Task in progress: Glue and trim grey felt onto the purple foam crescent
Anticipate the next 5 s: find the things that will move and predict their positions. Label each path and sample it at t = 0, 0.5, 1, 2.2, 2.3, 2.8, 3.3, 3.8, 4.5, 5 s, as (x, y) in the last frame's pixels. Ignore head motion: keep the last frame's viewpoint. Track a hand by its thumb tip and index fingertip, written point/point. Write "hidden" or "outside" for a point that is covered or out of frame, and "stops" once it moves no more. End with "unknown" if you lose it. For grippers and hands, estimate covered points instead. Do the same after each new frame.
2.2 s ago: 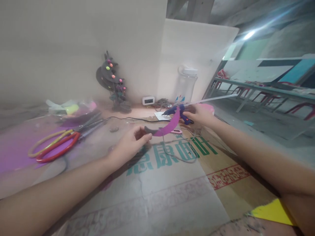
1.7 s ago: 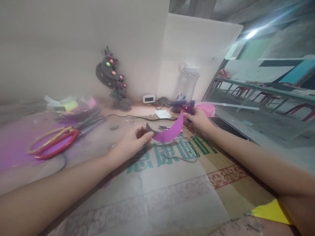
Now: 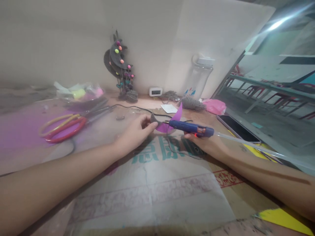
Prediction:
blue hot glue gun: (192, 128) (191, 129) (191, 129) (192, 127) (192, 127) (192, 129) (192, 129) (192, 129) (197, 101) (183, 102)
right hand: (183, 134)/(188, 135) (183, 134)/(186, 133) (183, 133)/(188, 134) (184, 132)/(189, 134) (184, 132)/(190, 134) (183, 134)/(189, 135) (183, 134)/(187, 134) (183, 134)/(187, 134) (192, 105)/(192, 105) (181, 107)/(184, 109)

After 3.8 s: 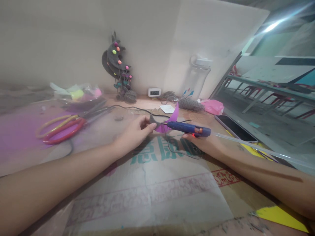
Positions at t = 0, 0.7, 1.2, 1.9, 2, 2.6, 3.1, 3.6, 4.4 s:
purple foam crescent with grey wrapped tip: (166, 128) (172, 129) (172, 129) (167, 117) (167, 117) (170, 134) (177, 140) (183, 147) (173, 146)
blue hot glue gun: (190, 129) (195, 101) (181, 102) stops
left hand: (156, 125)/(152, 128) (158, 127)/(155, 129) (158, 127)/(155, 129) (152, 119)/(148, 123) (153, 120)/(149, 124) (158, 130)/(156, 133) (162, 134)/(159, 139) (163, 139)/(161, 144) (155, 130)/(160, 125)
right hand: (181, 134)/(185, 134) (190, 105)/(190, 105) (180, 107)/(182, 109) (175, 120)/(176, 126) (168, 125)/(174, 126) (178, 122)/(177, 124) (186, 109)/(186, 111) (182, 111)/(182, 113) (167, 129)/(170, 136)

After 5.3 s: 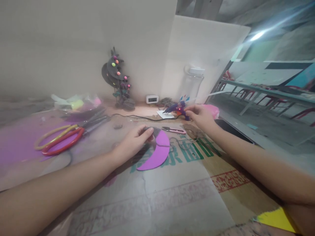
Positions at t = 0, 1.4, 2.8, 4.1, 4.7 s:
blue hot glue gun: (178, 108) (187, 104) (182, 137) stops
right hand: (186, 112)/(185, 112) (188, 111)/(189, 108) (175, 143)/(180, 142) stops

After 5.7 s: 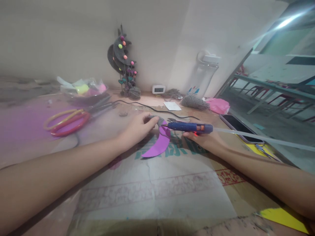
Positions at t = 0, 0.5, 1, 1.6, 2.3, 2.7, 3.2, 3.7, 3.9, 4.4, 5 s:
blue hot glue gun: (191, 127) (192, 126) (192, 123) (194, 118) (194, 96) (184, 99) stops
right hand: (181, 133)/(186, 132) (181, 130)/(189, 133) (182, 129)/(187, 130) (185, 122)/(187, 122) (191, 101)/(193, 105) (182, 104)/(182, 103) (190, 107)/(191, 102) (178, 120)/(177, 116) (173, 137)/(170, 121) (173, 137)/(172, 132) (170, 144)/(173, 138)

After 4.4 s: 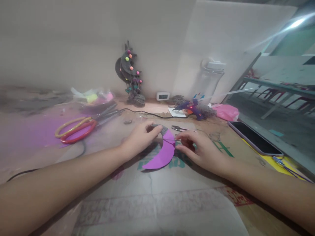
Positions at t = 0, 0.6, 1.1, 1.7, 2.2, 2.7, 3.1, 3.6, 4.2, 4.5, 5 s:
purple foam crescent with grey wrapped tip: (168, 150) (168, 155) (168, 156) (169, 162) (169, 163) (169, 161) (168, 161) (168, 166) (168, 170) (169, 174) (174, 156)
left hand: (161, 127)/(158, 136) (165, 132)/(161, 139) (166, 132)/(161, 140) (167, 137)/(163, 144) (169, 138)/(163, 145) (167, 135)/(162, 143) (167, 134)/(161, 142) (169, 139)/(163, 144) (171, 141)/(164, 147) (172, 142)/(164, 150) (168, 133)/(163, 142)
right hand: (177, 147)/(176, 141) (174, 155)/(177, 148) (179, 147)/(179, 151) (176, 152)/(174, 154) (181, 139)/(179, 142) (180, 139)/(180, 143) (179, 140)/(179, 144) (179, 140)/(178, 144) (179, 140)/(178, 145) (178, 140)/(177, 144) (186, 132)/(186, 135)

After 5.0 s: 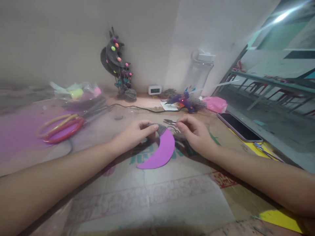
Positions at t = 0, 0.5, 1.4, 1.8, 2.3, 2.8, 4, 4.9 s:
purple foam crescent with grey wrapped tip: (166, 148) (170, 162) (172, 153) (173, 153) (174, 155) (174, 147) stops
left hand: (159, 127)/(155, 136) (163, 138)/(161, 143) (162, 133)/(157, 139) (162, 133)/(157, 139) (162, 135)/(159, 141) (161, 131)/(156, 138) stops
right hand: (177, 124)/(178, 128) (171, 133)/(173, 140) (167, 136)/(169, 139) (167, 134)/(170, 140) (166, 137)/(170, 143) (174, 121)/(169, 128) (175, 129)/(173, 128) (178, 128)/(177, 128)

